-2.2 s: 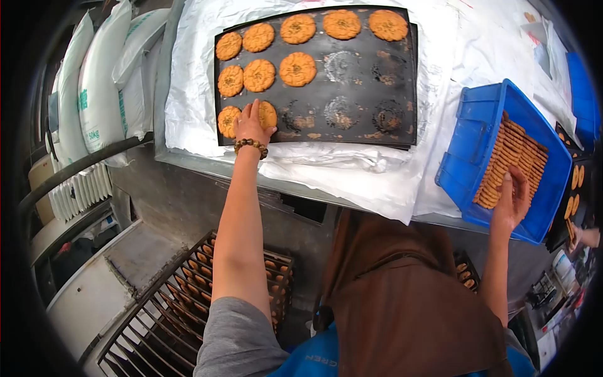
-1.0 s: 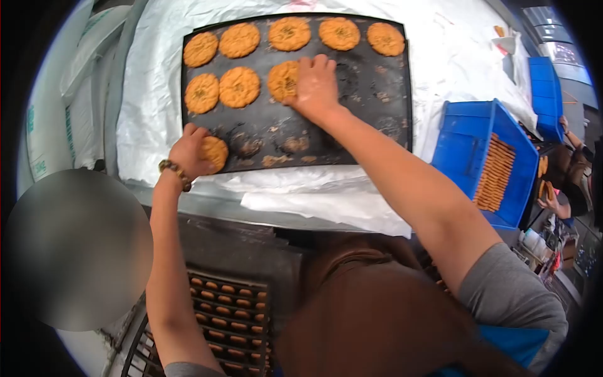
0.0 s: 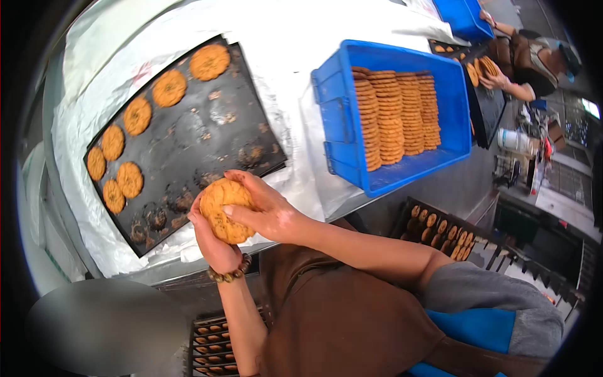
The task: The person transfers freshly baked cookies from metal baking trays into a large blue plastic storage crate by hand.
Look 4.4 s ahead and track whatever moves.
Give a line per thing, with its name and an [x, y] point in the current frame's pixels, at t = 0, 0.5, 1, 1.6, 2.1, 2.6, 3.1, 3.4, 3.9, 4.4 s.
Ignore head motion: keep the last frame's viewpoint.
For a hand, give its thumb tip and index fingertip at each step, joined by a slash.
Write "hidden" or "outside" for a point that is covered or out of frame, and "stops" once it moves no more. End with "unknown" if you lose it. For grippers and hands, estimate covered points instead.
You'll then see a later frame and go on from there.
stack of golden cookies: [225, 213] [416, 127] [352, 123] hidden hidden hidden hidden hidden hidden hidden
round golden cookie: [227, 209] [412, 127] [349, 122] hidden hidden hidden hidden hidden hidden hidden
stack of golden cookies: [113, 196] [113, 196] [113, 196] [114, 194] [114, 194] [132, 178] [136, 132] [139, 120] [181, 127] [409, 144]
left hand: [185, 212]/[206, 189] [338, 173]/[336, 165] [260, 202]/[258, 197] [129, 210]/[108, 191] [125, 204]/[99, 184] [141, 190]/[115, 170] [137, 130]/[128, 124] [138, 119]/[124, 113] [188, 131]/[166, 116] [403, 142]/[396, 109]
right hand: [226, 211]/[227, 178] [422, 123]/[424, 110] [344, 121]/[352, 115] [372, 158]/[372, 147] [351, 164]/[368, 153] [352, 163]/[369, 152] [352, 165]/[367, 154] [351, 167]/[367, 155] [383, 156]/[392, 144] [417, 151]/[415, 123]

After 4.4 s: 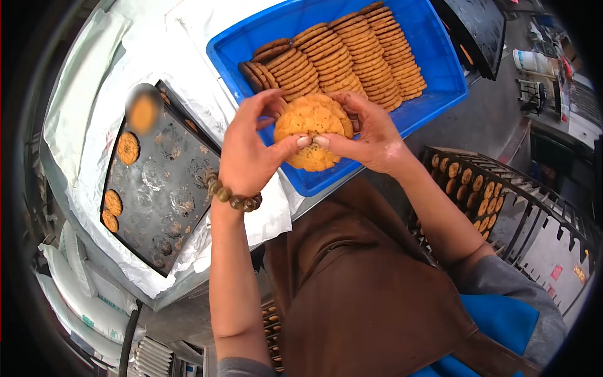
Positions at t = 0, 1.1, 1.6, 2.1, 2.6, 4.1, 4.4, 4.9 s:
stack of golden cookies: [314, 132] [279, 113] [289, 144] [292, 143] [292, 143] hidden hidden hidden
stack of golden cookies: [128, 148] [128, 148] [128, 148] [128, 148] [128, 148] [141, 114] [150, 113] [110, 183]
left hand: [298, 136]/[277, 94] [240, 198]/[233, 195] [239, 202]/[234, 199] [242, 201]/[238, 198] [244, 201]/[239, 198] [153, 116]/[119, 119] [150, 113]/[129, 123] [108, 184]/[106, 190]
right hand: [318, 142]/[322, 96] [270, 107]/[283, 100] [287, 144]/[295, 129] [269, 117]/[281, 98] [274, 114]/[284, 97] [264, 174]/[267, 144] [265, 174]/[271, 145] [266, 171]/[273, 141]

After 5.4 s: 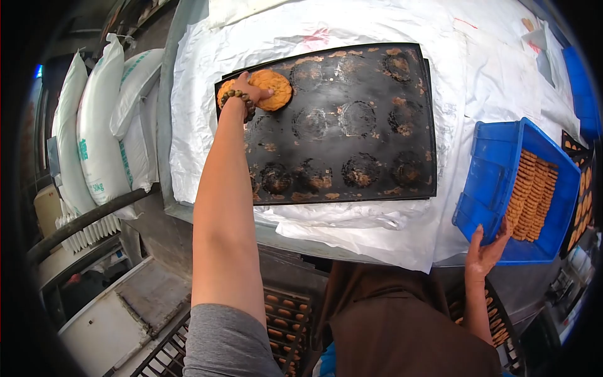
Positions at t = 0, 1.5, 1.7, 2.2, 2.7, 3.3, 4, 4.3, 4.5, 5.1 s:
stack of golden cookies: [268, 90] [230, 98] [234, 101] [270, 118] [539, 243] [553, 241] [545, 244] stops
left hand: [272, 92]/[245, 75] [228, 100]/[220, 83] [227, 106]/[213, 85] [267, 128]/[256, 107] [528, 249]/[543, 234] [547, 245]/[555, 231] [549, 246]/[545, 231] [546, 252]/[543, 234] [549, 256]/[545, 228] [455, 234]/[448, 229]
right hand: [484, 228]/[506, 217] [484, 232]/[509, 221] [484, 231]/[507, 221] [489, 231]/[507, 220] [549, 233]/[539, 222] [569, 254]/[569, 252] [561, 251]/[561, 248] [561, 246]/[559, 244] [562, 246]/[561, 243] [565, 228]/[566, 218]

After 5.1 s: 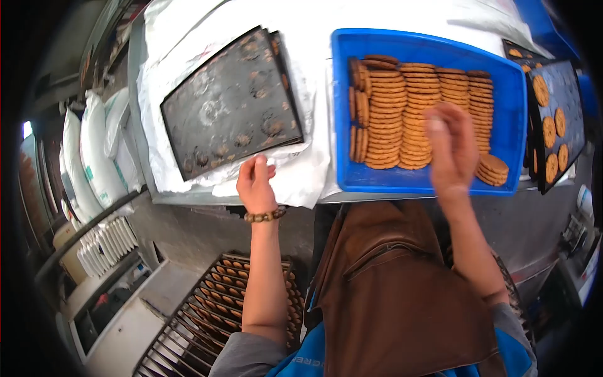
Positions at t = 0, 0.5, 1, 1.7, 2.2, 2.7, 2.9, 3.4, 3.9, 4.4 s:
black metal baking tray: [231, 108] [219, 116] [206, 132] [177, 196] [214, 222] [224, 215] [223, 215] [232, 216] hidden hidden
stack of golden cookies: hidden hidden hidden hidden [267, 127] [267, 127] [267, 127] [268, 126] [272, 125] [263, 96]
left hand: [260, 157]/[263, 156] [251, 221]/[254, 220] [202, 186]/[211, 183] [210, 250]/[210, 253] [238, 243]/[245, 239] [209, 218]/[211, 222] [221, 217]/[220, 219] [232, 217]/[231, 217] [238, 151]/[224, 135] [241, 143]/[229, 125]
right hand: [435, 120]/[436, 107] [282, 104]/[296, 103] [251, 112]/[271, 116] [181, 222]/[189, 227] [196, 245]/[196, 241] [223, 231]/[223, 228] [207, 229]/[208, 225] [271, 132]/[270, 110] [273, 135]/[267, 110] [258, 106]/[261, 84]

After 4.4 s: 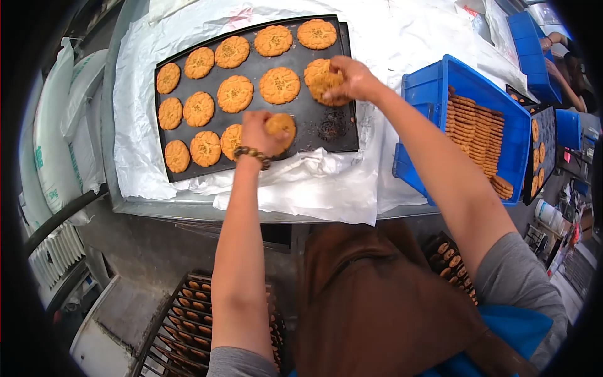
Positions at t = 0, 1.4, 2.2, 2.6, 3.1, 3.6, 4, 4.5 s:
stack of golden cookies: [329, 88] [231, 99] [312, 37] [309, 45] [325, 79] [513, 159] [512, 176] [515, 177]
stack of golden cookies: [279, 130] [217, 147] [203, 119] [247, 64] [270, 47] [292, 54] [477, 91] [524, 147]
left hand: [285, 140]/[268, 114] [216, 154]/[197, 137] [201, 133]/[197, 100] [247, 72]/[233, 39] [273, 48]/[267, 30] [296, 61]/[290, 22] [479, 112]/[483, 44] [518, 156]/[534, 136]
right hand: [326, 98]/[331, 73] [221, 109]/[240, 82] [304, 36]/[317, 17] [308, 58]/[319, 21] [322, 98]/[342, 71] [511, 170]/[521, 146] [508, 180]/[513, 157] [514, 188]/[516, 168]

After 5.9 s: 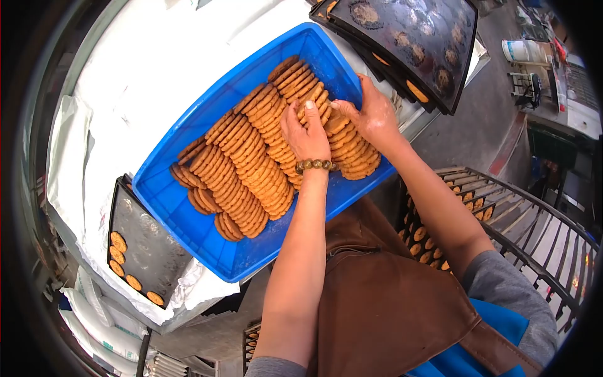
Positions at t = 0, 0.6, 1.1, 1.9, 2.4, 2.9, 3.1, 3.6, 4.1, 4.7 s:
stack of golden cookies: [312, 107] [330, 103] [329, 106] [331, 106] [305, 120] hidden hidden hidden hidden hidden
round golden cookie: [155, 298] [155, 298] [155, 298] [155, 298] [155, 298] [155, 298] [154, 298] [158, 291] [135, 274] [146, 283]
left hand: [309, 102]/[296, 100] [320, 98]/[316, 95] [315, 104]/[304, 95] [340, 111]/[315, 91] [293, 134]/[262, 114] [151, 301]/[147, 302] [160, 304]/[149, 305] [162, 303]/[143, 296] [141, 287]/[124, 282] [145, 292]/[133, 291]
right hand: [336, 102]/[356, 78] [341, 80]/[351, 76] [347, 152]/[370, 118] [362, 137]/[387, 105] [377, 126]/[391, 104] [203, 224]/[194, 198] [144, 273]/[130, 261] [123, 268]/[113, 261] [123, 265]/[111, 254] [123, 277]/[111, 265]

